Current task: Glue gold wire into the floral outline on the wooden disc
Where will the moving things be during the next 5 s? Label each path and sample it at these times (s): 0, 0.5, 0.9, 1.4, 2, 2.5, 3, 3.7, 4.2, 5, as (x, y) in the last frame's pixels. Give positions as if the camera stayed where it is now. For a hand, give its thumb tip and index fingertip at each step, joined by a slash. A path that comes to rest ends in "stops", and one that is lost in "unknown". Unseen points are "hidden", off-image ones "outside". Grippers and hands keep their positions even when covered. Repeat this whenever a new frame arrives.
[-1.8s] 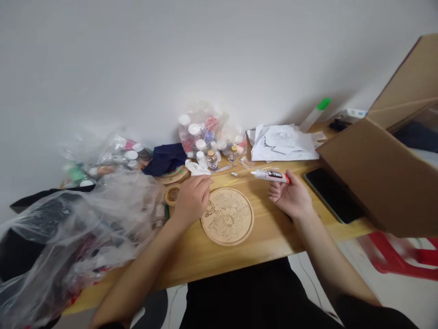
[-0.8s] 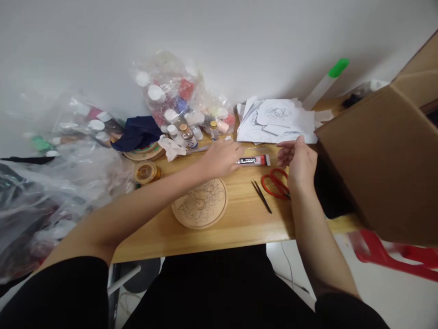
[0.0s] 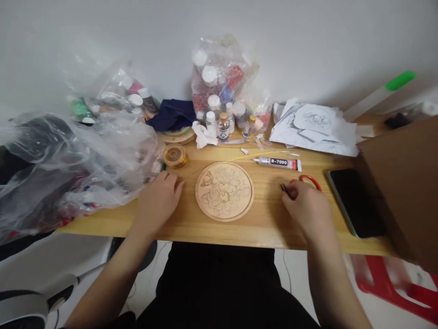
black tweezers: (284, 189) (284, 188) (266, 185) (277, 188) (235, 235) (276, 243) (267, 234) (252, 239) (242, 247) (269, 228)
wooden disc with floral outline: (224, 191) (224, 191) (224, 191) (224, 191) (224, 191) (223, 191) (225, 224) (225, 225) (224, 224) (232, 216)
thin gold wire strand: (229, 160) (197, 161) (208, 153) (311, 182) (221, 227) (256, 224) (255, 228) (240, 225) (230, 229) (247, 209)
left hand: (179, 181)/(174, 184) (175, 177)/(180, 179) (184, 175)/(186, 182) (183, 198)/(190, 201) (200, 231)/(207, 231) (207, 209)/(194, 187) (196, 210)/(211, 196) (224, 223)/(219, 229) (217, 224)/(215, 229) (213, 238)/(214, 212)
right hand: (286, 193)/(287, 196) (285, 187)/(284, 183) (266, 186)/(267, 179) (274, 193)/(272, 190) (232, 236)/(228, 231) (270, 237)/(264, 235) (262, 230)/(257, 229) (249, 234)/(238, 226) (237, 241)/(227, 230) (256, 221)/(253, 219)

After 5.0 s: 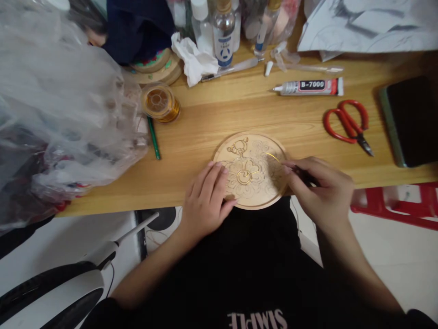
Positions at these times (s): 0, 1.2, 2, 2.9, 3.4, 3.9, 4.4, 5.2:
black tweezers: (304, 175) (282, 158) (281, 152) (281, 153) (280, 154) (289, 144) (295, 152) (309, 149)
wooden disc with floral outline: (250, 170) (259, 166) stops
thin gold wire strand: (272, 157) (256, 159) (255, 157) (256, 157) (254, 158) (257, 155) (253, 156) (257, 155)
left hand: (233, 196)/(229, 168) (250, 202)/(239, 172) (249, 201)/(240, 172) (246, 197)/(244, 168) stops
right hand: (285, 170)/(281, 168) (271, 161)/(263, 161) (268, 155)/(259, 158) (268, 157)/(261, 160) (268, 157)/(261, 159) (271, 149)/(280, 150) (290, 142)/(279, 155) (300, 154)/(304, 117)

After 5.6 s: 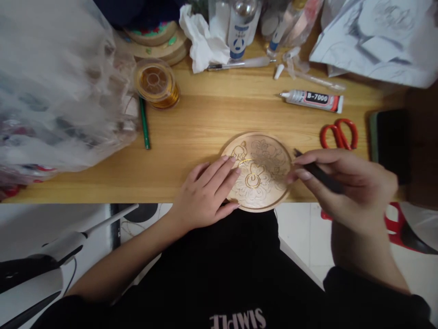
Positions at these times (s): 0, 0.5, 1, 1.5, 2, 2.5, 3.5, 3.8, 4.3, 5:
black tweezers: (319, 173) (282, 175) (269, 168) (267, 163) (267, 171) (269, 175) (272, 174) (274, 173) (276, 175) (267, 184)
thin gold wire strand: (250, 160) (244, 165) (240, 164) (239, 164) (239, 165) (240, 165) (242, 162) stops
right hand: (294, 176)/(299, 161) (262, 179)/(263, 175) (254, 173)/(244, 174) (251, 172)/(242, 171) (252, 175)/(240, 174) (253, 178)/(241, 170) (255, 176)/(246, 168) stops

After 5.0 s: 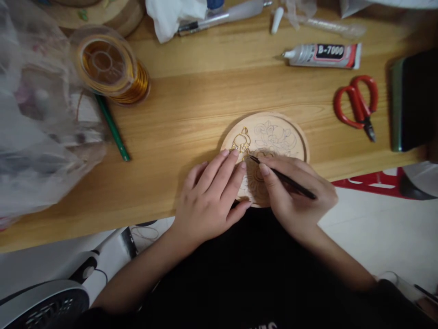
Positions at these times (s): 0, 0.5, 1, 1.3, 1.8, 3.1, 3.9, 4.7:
left hand: (250, 197)/(244, 165) (251, 199)/(244, 165) (252, 200)/(244, 165) (253, 200)/(244, 165) (249, 204)/(240, 164) (232, 189)/(244, 161) (235, 194)/(243, 161) (235, 190)/(243, 160)

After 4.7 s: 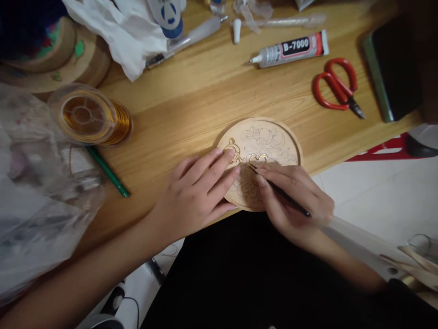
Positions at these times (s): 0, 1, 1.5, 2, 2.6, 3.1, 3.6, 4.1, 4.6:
black tweezers: (281, 192) (286, 190) (284, 190) (336, 183) outside (332, 178) (262, 165) stops
wooden disc with floral outline: (258, 164) (259, 162) (259, 163) (258, 166) (265, 156) (265, 152) (265, 149) stops
thin gold wire strand: (246, 164) (249, 163) (247, 164) (252, 161) (286, 157) (285, 153) (321, 158) (318, 158) (317, 158)
left hand: (236, 200)/(237, 170) (236, 203)/(245, 176) (236, 202)/(240, 173) (238, 205)/(236, 176) (259, 195)/(249, 166) (265, 192)/(252, 166) (262, 191)/(250, 166) (265, 192)/(249, 165) (259, 192)/(241, 161)
right hand: (259, 183)/(254, 175) (263, 183)/(259, 174) (262, 182)/(255, 176) (291, 172)/(294, 162) (409, 167)/outside (305, 176)/(305, 162) (264, 190)/(252, 171) stops

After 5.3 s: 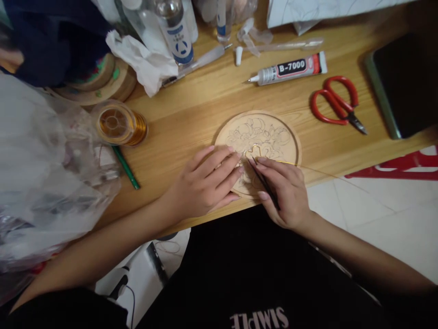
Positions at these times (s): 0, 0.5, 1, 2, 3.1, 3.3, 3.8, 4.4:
black tweezers: (266, 184) (264, 184) (262, 184) (264, 184) (264, 185) (264, 184) (277, 181) (322, 196)
thin gold wire strand: (303, 167) (299, 167) (299, 167) (300, 170) (302, 168) (302, 168) (307, 172) (284, 165)
left hand: (238, 195)/(242, 171) (240, 192)/(240, 169) (237, 190)/(240, 167) (236, 186)/(239, 168) (237, 191)/(241, 169) stops
right hand: (257, 190)/(255, 165) (257, 189)/(253, 168) (254, 190)/(252, 169) (257, 190)/(255, 168) (256, 188)/(254, 168) (255, 188)/(253, 169) (266, 184)/(267, 170) (286, 187)/(290, 182)

